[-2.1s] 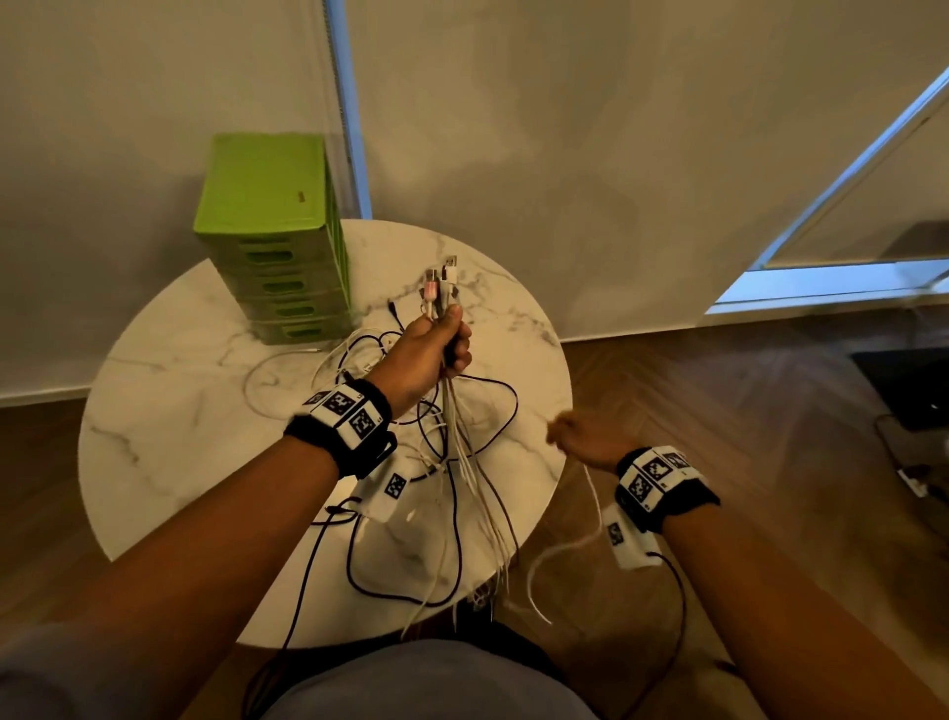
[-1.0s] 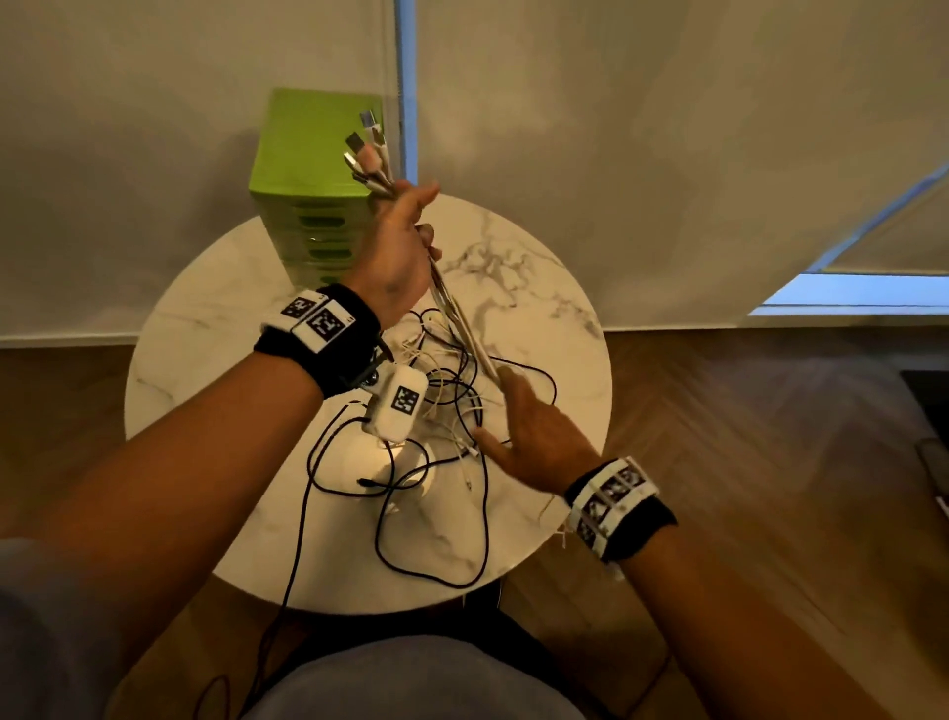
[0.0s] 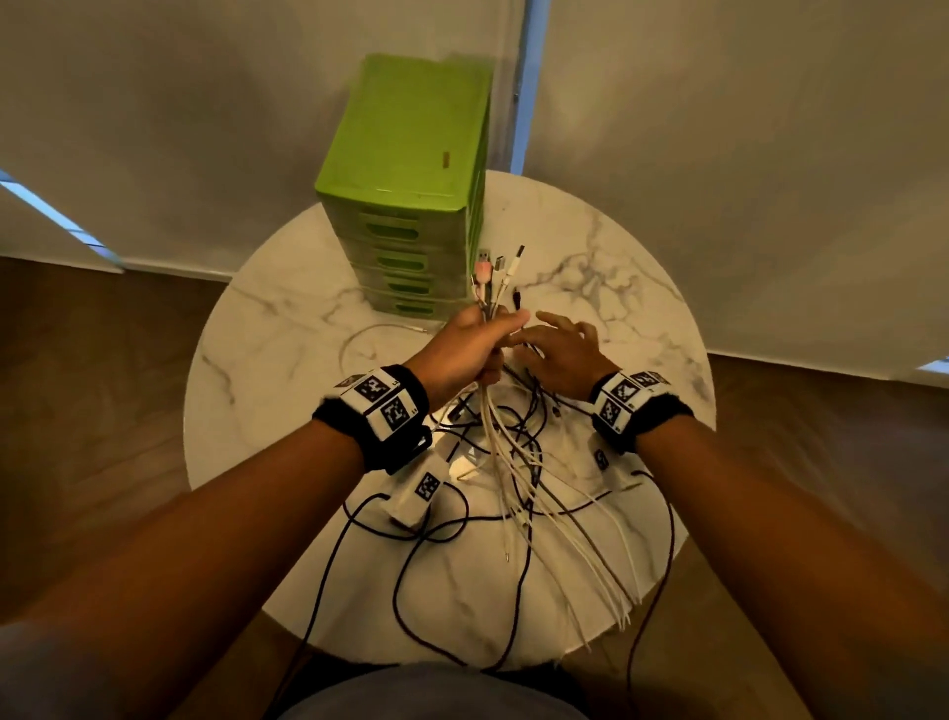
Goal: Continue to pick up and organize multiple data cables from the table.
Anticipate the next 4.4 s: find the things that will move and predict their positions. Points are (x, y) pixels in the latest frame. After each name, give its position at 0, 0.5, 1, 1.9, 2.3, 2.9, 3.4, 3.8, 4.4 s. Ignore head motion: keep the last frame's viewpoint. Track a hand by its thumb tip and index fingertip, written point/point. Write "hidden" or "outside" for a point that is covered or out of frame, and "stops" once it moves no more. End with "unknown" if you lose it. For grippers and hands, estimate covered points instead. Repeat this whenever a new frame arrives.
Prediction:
bundle of data cables: (488, 404) (482, 390) (481, 389) (476, 420) (387, 433) (454, 454) (442, 432) (491, 502) (454, 413)
black data cable: (531, 356) (527, 345) (558, 307) (514, 446) (548, 422) (498, 463) (598, 431) (586, 385) (561, 442)
left hand: (525, 313)/(504, 324) (515, 310)/(496, 323) (508, 310)/(486, 322) (462, 321)/(468, 350) (377, 287)/(384, 334) (435, 317)/(455, 359) (441, 290)/(447, 329) (575, 379)/(557, 398) (477, 276)/(482, 253)
right hand: (517, 347)/(507, 345) (523, 338)/(544, 348) (557, 283)/(560, 291) (514, 424)/(526, 475) (568, 396)/(557, 430) (487, 469)/(509, 496) (613, 432)/(622, 457) (577, 396)/(570, 409) (606, 503)/(614, 535)

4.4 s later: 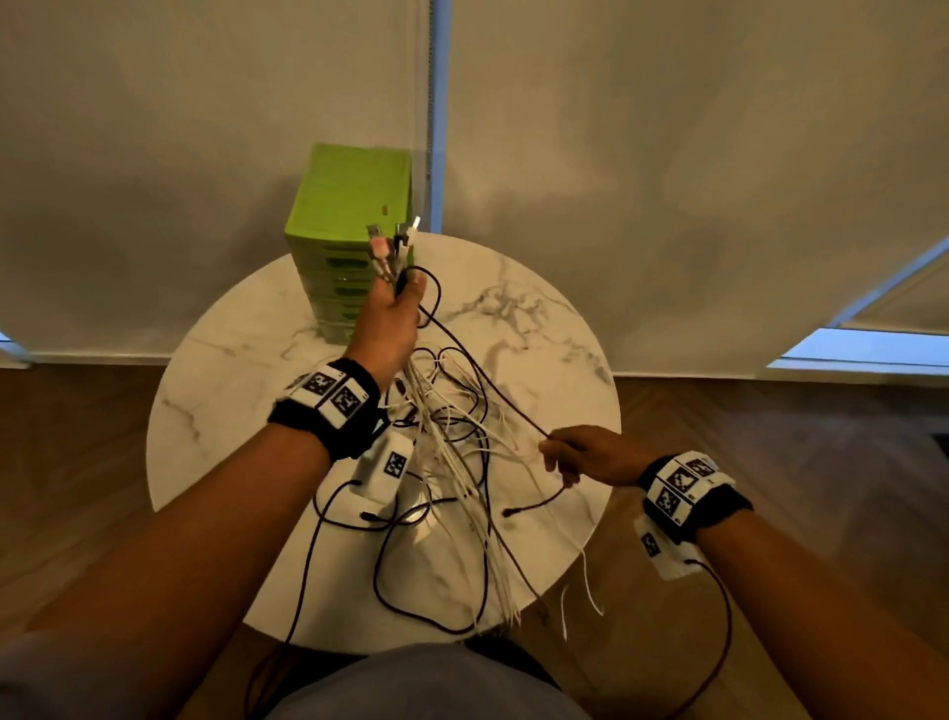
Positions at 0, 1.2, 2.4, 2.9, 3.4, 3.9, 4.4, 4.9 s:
bundle of data cables: (414, 379) (543, 451) (553, 417) (380, 375) (240, 393) (152, 427) (172, 394) (88, 387)
black data cable: (497, 389) (626, 472) hidden hidden hidden hidden hidden hidden
left hand: (420, 270)/(421, 258) (582, 358)/(588, 380) (589, 352)/(601, 375) (389, 356)/(435, 353) (256, 448)/(243, 457) (166, 500)/(141, 527) (168, 512)/(156, 496) (61, 300)/(117, 309)
right hand: (539, 440)/(549, 465) (643, 515)/(634, 499) (526, 427)/(520, 406) (374, 386)/(392, 414) (192, 354)/(206, 391) (45, 330)/(80, 361) (91, 297)/(108, 324) (96, 431)/(96, 415)

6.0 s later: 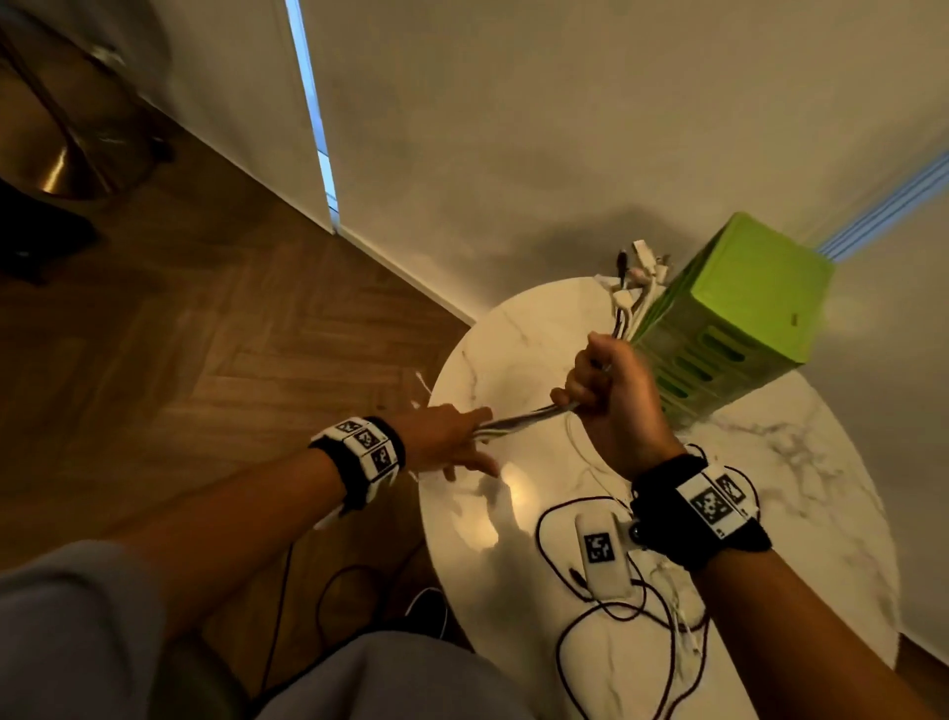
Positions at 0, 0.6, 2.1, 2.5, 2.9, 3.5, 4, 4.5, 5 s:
bundle of data cables: (564, 408) (669, 467) (659, 466) (670, 464) (626, 493) (636, 476) (659, 486) (660, 492) (655, 497)
black USB cable: hidden (770, 502) (770, 502) (770, 502) (770, 502) (770, 502) (716, 496) (737, 486) (774, 511)
left hand: (507, 465)/(495, 441) (683, 422)/(699, 460) (674, 345)/(704, 350) (707, 417)/(721, 440) (720, 429)/(678, 460) (712, 421)/(697, 439) (727, 436)/(701, 451) (724, 434)/(703, 452) (721, 462)/(708, 451)
right hand: (589, 340)/(608, 366) (653, 467)/(662, 485) (665, 453)/(658, 488) (665, 465)/(667, 480) (558, 498)/(572, 532) (678, 561)/(670, 567) (685, 519)/(681, 515) (712, 494)/(702, 472) (747, 507)/(727, 475)

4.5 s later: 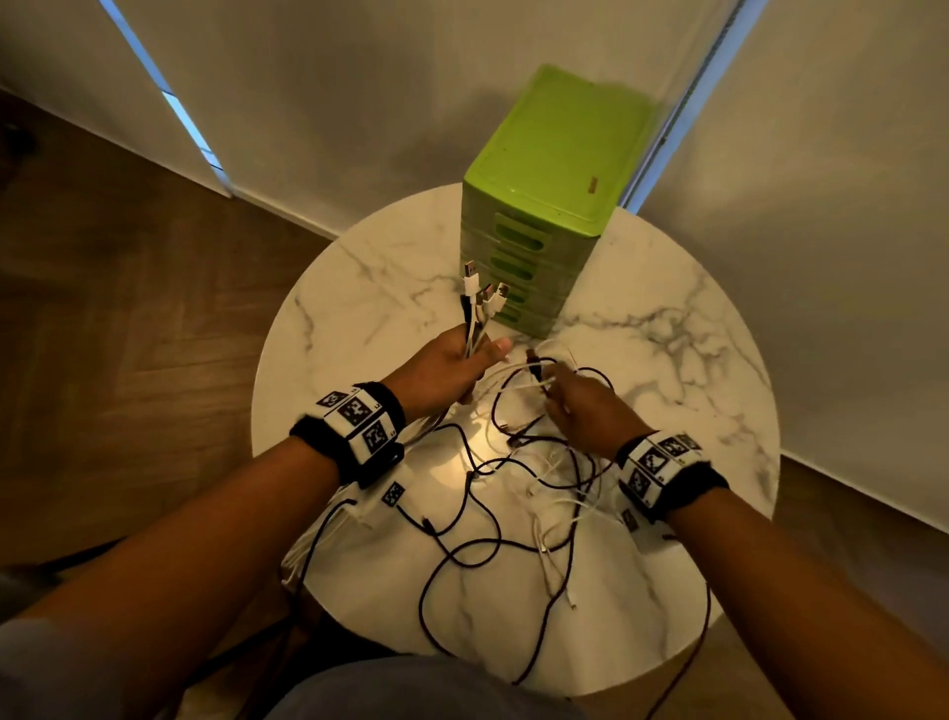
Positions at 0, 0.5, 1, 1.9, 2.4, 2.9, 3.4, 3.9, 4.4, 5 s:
bundle of data cables: (440, 413) (445, 418) (423, 424) (421, 428) (439, 423) (384, 350) (426, 384) (404, 355) (377, 351) (416, 374)
black USB cable: (552, 389) (561, 410) (553, 418) (488, 405) (488, 397) (489, 393) (487, 354) (447, 382) (472, 341) (459, 368)
left hand: (508, 336)/(485, 361) (512, 367)/(498, 357) (489, 386)/(476, 359) (492, 330)/(481, 353) (503, 325)/(514, 352) (382, 206)/(401, 254) (462, 266)/(468, 318) (424, 229)/(428, 268) (426, 255)/(420, 297) (478, 317)/(462, 337)
right hand: (546, 400)/(541, 379) (558, 409)/(541, 378) (555, 390)/(538, 374) (493, 401)/(488, 414) (494, 381)/(484, 376) (534, 433)/(538, 461) (497, 360)/(496, 377) (482, 411)/(484, 452) (517, 326)/(524, 373) (448, 399)/(460, 397)

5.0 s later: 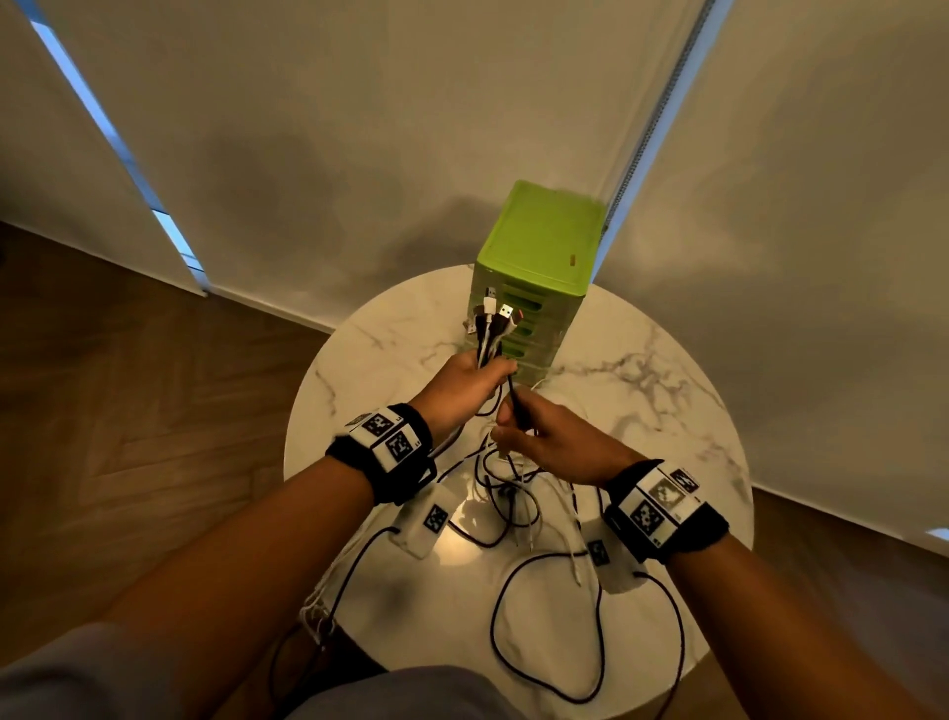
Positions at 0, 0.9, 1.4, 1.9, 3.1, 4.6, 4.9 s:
bundle of data cables: (467, 408) (451, 396) (427, 391) (407, 383) (336, 392) (166, 463) (186, 465)
black USB cable: (513, 393) (537, 363) (523, 384) (510, 378) (408, 428) (232, 440) (270, 441)
left hand: (512, 359)/(503, 374) (486, 346)/(488, 356) (461, 337)/(462, 350) (440, 330)/(444, 345) (386, 341)/(382, 342) (178, 362)/(192, 387) (190, 363)/(212, 393)
right hand: (495, 426)/(502, 425) (544, 377)/(534, 389) (556, 383)/(552, 389) (569, 352)/(559, 357) (463, 421)/(456, 420) (252, 522)/(270, 462) (247, 395)/(233, 383)

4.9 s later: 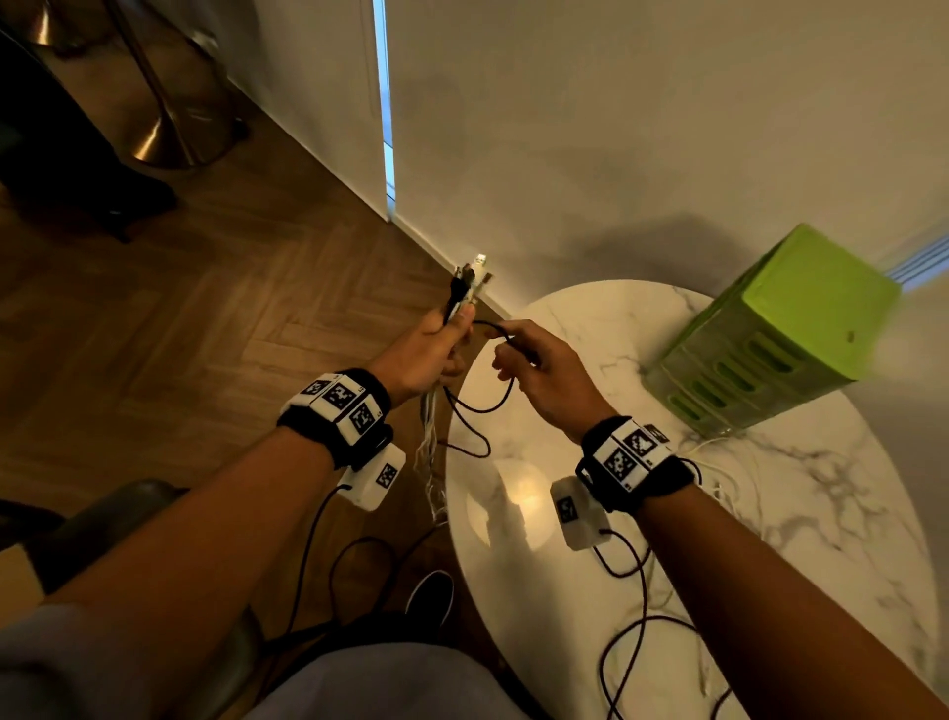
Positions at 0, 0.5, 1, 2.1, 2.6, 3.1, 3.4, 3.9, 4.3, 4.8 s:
bundle of data cables: (433, 389) (434, 370) (472, 360) (504, 367) (539, 375) (512, 350) (527, 386) (560, 415) (567, 430) (600, 436)
black USB cable: (504, 398) (488, 475) (505, 465) (498, 495) (502, 472) hidden hidden hidden hidden hidden
left hand: (474, 303)/(471, 334) (470, 279)/(461, 320) (502, 305)/(495, 347) (537, 301)/(523, 283) (548, 414)/(548, 338) (447, 349)/(433, 353) (458, 451)/(445, 431) (573, 361)/(592, 367) (630, 375)/(611, 423) (653, 412)/(655, 400)
right hand: (500, 349)/(491, 332) (476, 449)/(470, 426) (470, 357)/(451, 328) (492, 371)/(496, 376) (539, 355)/(549, 363) (548, 290)/(553, 299) (519, 324)/(539, 324) (532, 405)/(553, 409) (502, 461)/(521, 464) (567, 488)/(588, 450)

